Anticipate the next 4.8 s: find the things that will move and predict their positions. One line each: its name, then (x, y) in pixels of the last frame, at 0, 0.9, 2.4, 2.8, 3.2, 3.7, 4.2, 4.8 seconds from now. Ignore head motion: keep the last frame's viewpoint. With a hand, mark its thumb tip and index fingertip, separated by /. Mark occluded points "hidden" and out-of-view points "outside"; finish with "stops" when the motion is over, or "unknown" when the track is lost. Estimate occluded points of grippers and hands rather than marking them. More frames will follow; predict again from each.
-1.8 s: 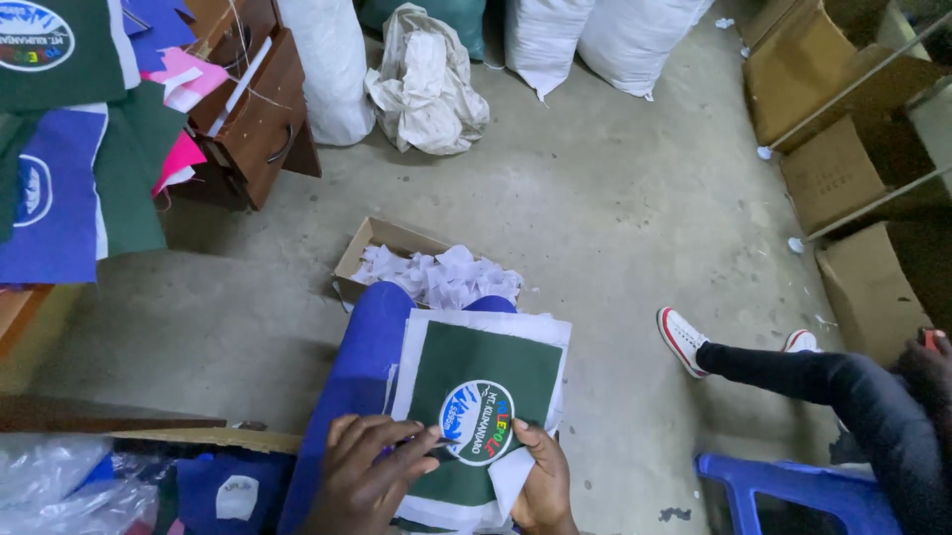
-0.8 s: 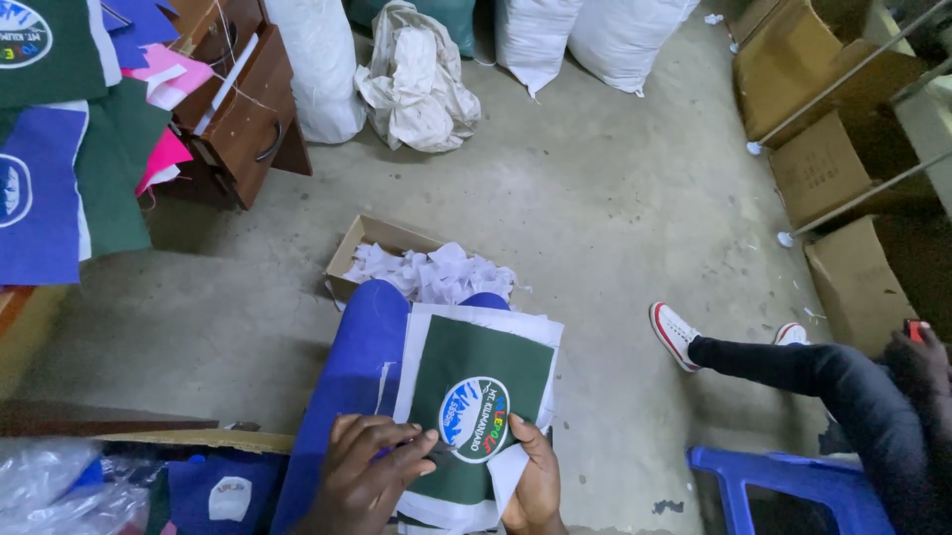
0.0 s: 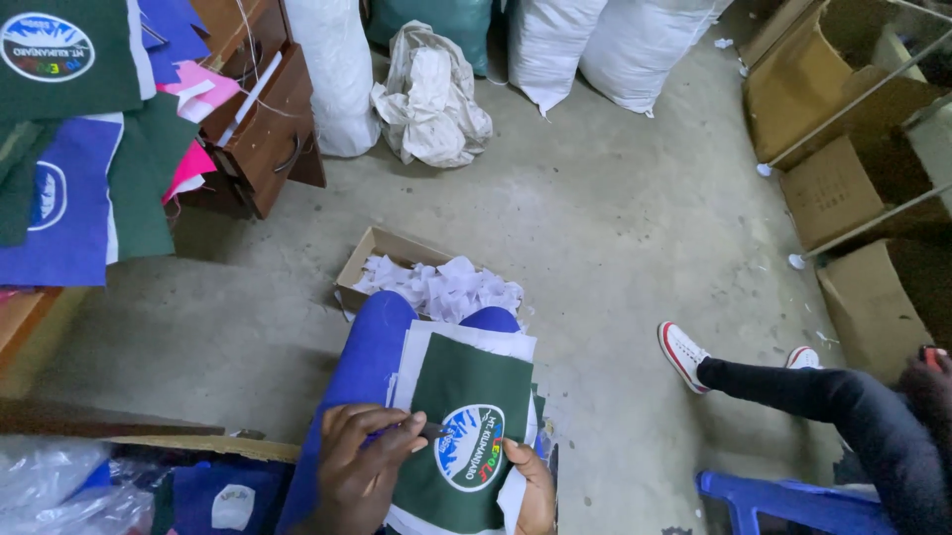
green fabric patch with oval logo: (467, 438) (472, 438) (470, 449) (465, 448) (465, 448) (466, 446) (470, 419) (454, 433)
purple thread snips: (422, 428) (420, 436) (421, 442) (416, 431) (421, 429) (422, 424) (404, 415) (388, 406)
left hand: (424, 441)/(421, 418) (424, 447)/(421, 416) (424, 457)/(425, 422) (418, 444)/(418, 418) (426, 439)/(424, 417) (425, 434)/(423, 414) (421, 428)/(432, 439) (412, 403)/(422, 385)
right hand: (507, 442)/(473, 429) (513, 441)/(489, 429) (507, 448)/(478, 427) (505, 446)/(476, 439) (503, 449)/(468, 437) (503, 444)/(464, 433) (503, 418)/(494, 400) (487, 440)/(497, 402)

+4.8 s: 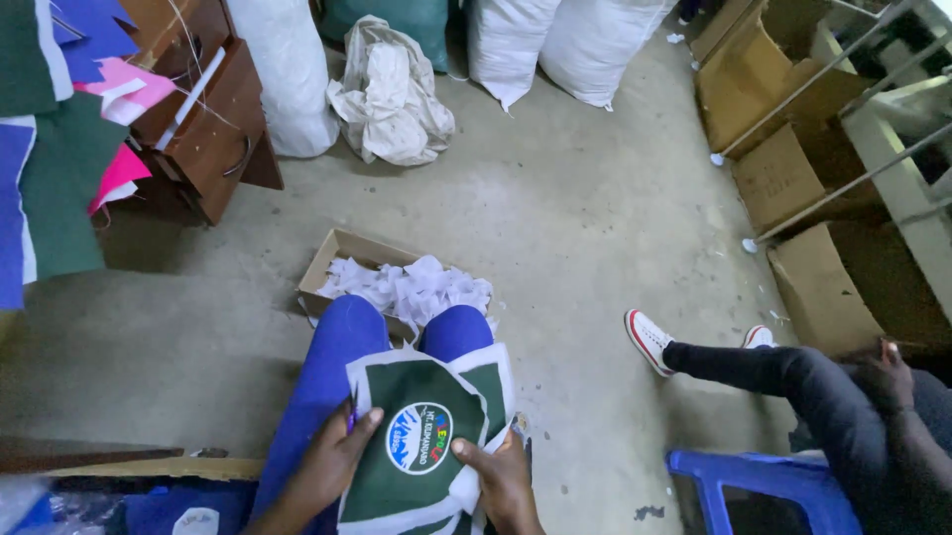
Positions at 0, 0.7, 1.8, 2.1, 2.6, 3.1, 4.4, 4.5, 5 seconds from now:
green fabric patch with oval logo: (416, 438) (398, 438) (345, 423) stops
green fabric patch with oval logo: (488, 394) (577, 405) (436, 429) (437, 432) (436, 438) stops
purple thread snips: (351, 415) (362, 416) (403, 446) (409, 451) (411, 453) (414, 455) (407, 441) stops
left hand: (376, 409)/(387, 389) (347, 429)/(354, 424) (413, 465)/(421, 422) (419, 476)/(427, 430) (415, 465)/(425, 429) (408, 464)/(426, 434) (408, 457)/(405, 421) (407, 455)/(404, 422) (413, 461)/(409, 423)
right hand: (454, 440)/(464, 400) (614, 407)/(630, 393) (500, 413)/(483, 390) (495, 411)/(475, 391) (461, 420)/(472, 383) (458, 426)/(471, 389) (465, 423)/(458, 395) (462, 423)/(447, 405) (464, 425)/(467, 397)

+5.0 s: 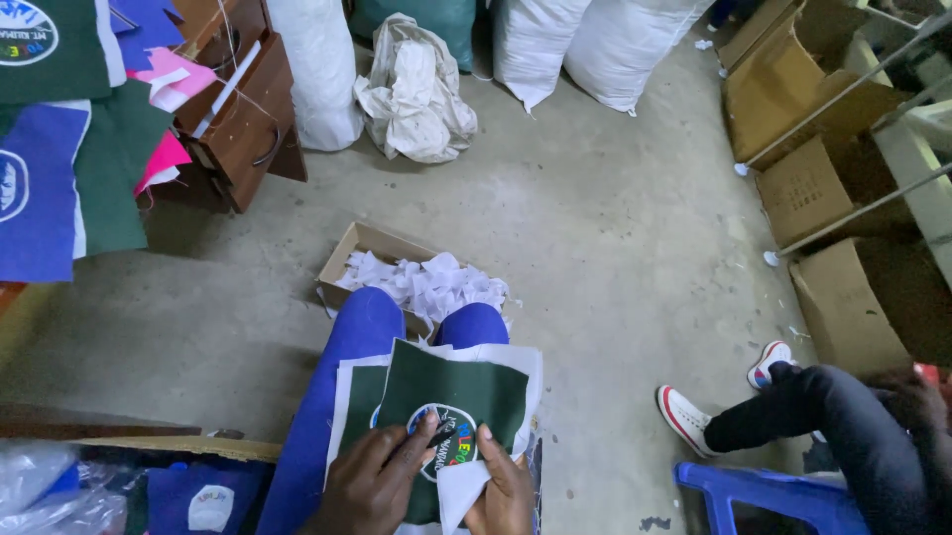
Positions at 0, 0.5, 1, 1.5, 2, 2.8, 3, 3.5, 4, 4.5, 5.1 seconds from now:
purple thread snips: (428, 440) (427, 437) (429, 444) (432, 440) (426, 438) (421, 433) (420, 434) (408, 432) (419, 442) (426, 438) (426, 424)
left hand: (429, 456)/(428, 418) (428, 456)/(424, 416) (429, 461)/(432, 423) (431, 460)/(435, 416) (430, 458)/(426, 420) (425, 454)/(427, 413) (423, 452)/(425, 413) (406, 444)/(416, 405) (431, 452)/(423, 414) (432, 451)/(429, 414) (430, 444)/(431, 398)
right hand: (482, 424)/(484, 397) (491, 428)/(480, 401) (496, 428)/(480, 400) (493, 429)/(484, 397) (491, 433)/(494, 403) (495, 424)/(450, 407) (495, 424)/(439, 410) (487, 424)/(445, 406) (483, 453)/(463, 420) (497, 440)/(432, 414) (506, 421)/(469, 403)

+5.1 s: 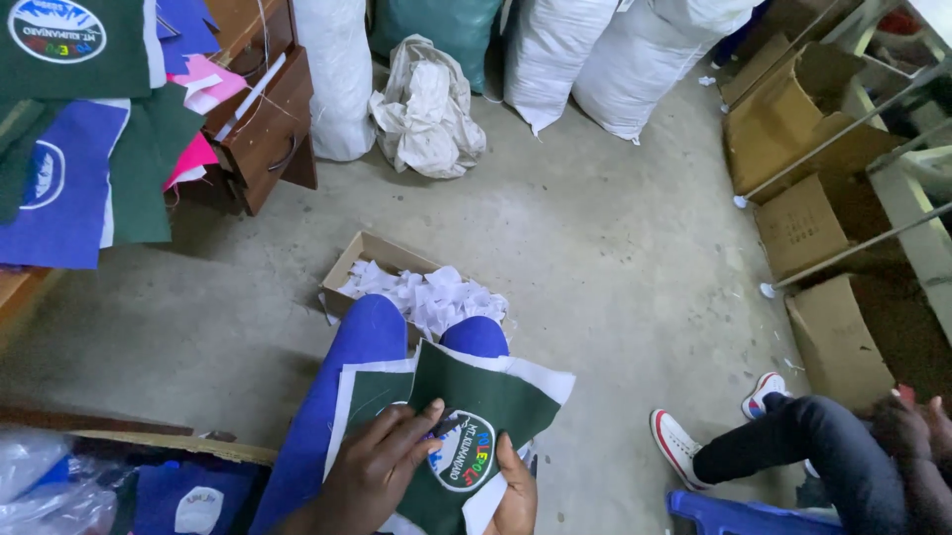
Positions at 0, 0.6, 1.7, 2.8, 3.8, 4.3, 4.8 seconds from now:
green fabric patch with oval logo: (464, 444) (457, 447) (437, 461) (443, 459) (454, 445) stops
purple thread snips: (431, 431) (413, 423) (400, 420) (406, 430) (409, 437) stops
left hand: (434, 451)/(438, 405) (423, 447)/(437, 415) (386, 425)/(425, 423) (413, 448)/(429, 417) (411, 457)/(428, 421) (421, 453)/(426, 426) (415, 445)/(428, 425)
right hand: (508, 433)/(472, 414) (498, 438)/(470, 419) (480, 439)/(457, 418) (486, 440)/(483, 410) (496, 433)/(508, 409) (485, 438)/(491, 415) (486, 437)/(486, 409)

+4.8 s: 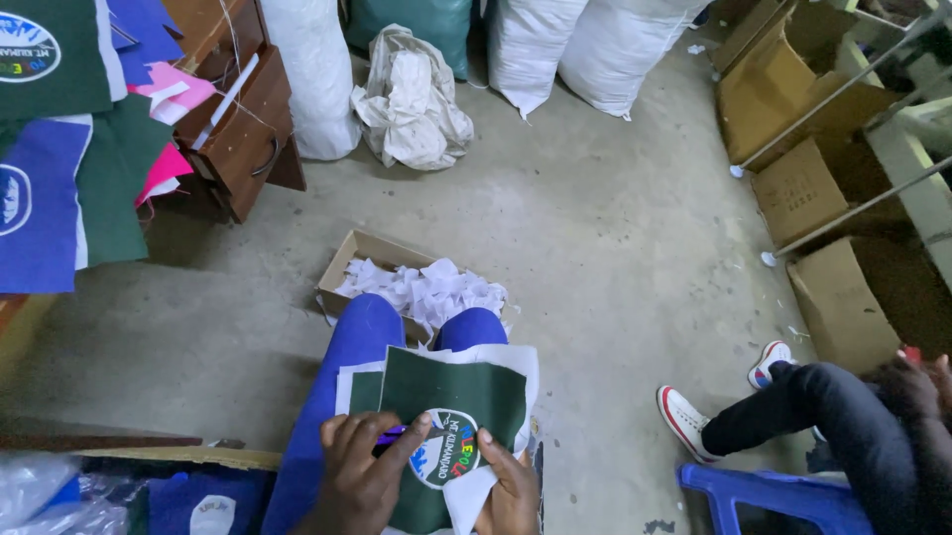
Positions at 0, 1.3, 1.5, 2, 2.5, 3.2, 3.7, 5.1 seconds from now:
purple thread snips: (403, 435) (405, 433) (404, 432) (404, 431) (403, 430) (402, 425) (432, 441) (424, 439)
left hand: (411, 442)/(423, 421) (412, 448)/(423, 415) (410, 446)/(425, 412) (413, 455)/(422, 414) (419, 446)/(426, 413) (416, 433)/(427, 405) (440, 461)/(440, 418) (436, 452)/(444, 420)
right hand: (482, 430)/(481, 402) (488, 429)/(494, 410) (486, 430)/(494, 401) (488, 430)/(497, 399) (487, 433)/(496, 409) (489, 431)/(477, 417) (500, 438)/(500, 397) (503, 434)/(496, 411)

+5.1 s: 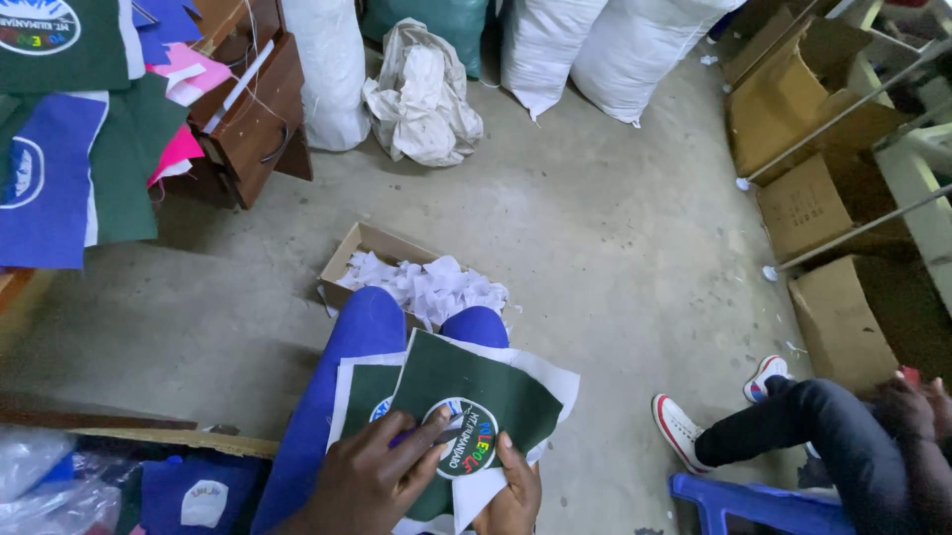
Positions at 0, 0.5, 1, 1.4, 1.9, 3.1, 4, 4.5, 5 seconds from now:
green fabric patch with oval logo: (464, 434) (465, 433) (464, 435) (462, 434) (459, 434) (473, 421) (461, 437) (456, 442) (437, 436)
left hand: (438, 449)/(448, 417) (436, 455)/(439, 413) (433, 455)/(439, 414) (438, 456)/(440, 412) (434, 460)/(435, 416) (422, 471)/(432, 430) (419, 460)/(422, 417) (417, 460)/(420, 424) unknown
right hand: (505, 434)/(498, 411) (503, 432)/(472, 402) (504, 429)/(488, 404) (500, 439)/(494, 403) (498, 431)/(489, 400) (521, 409)/(485, 389) (503, 419)/(468, 403) (498, 418)/(459, 409) (474, 421)/(463, 397)

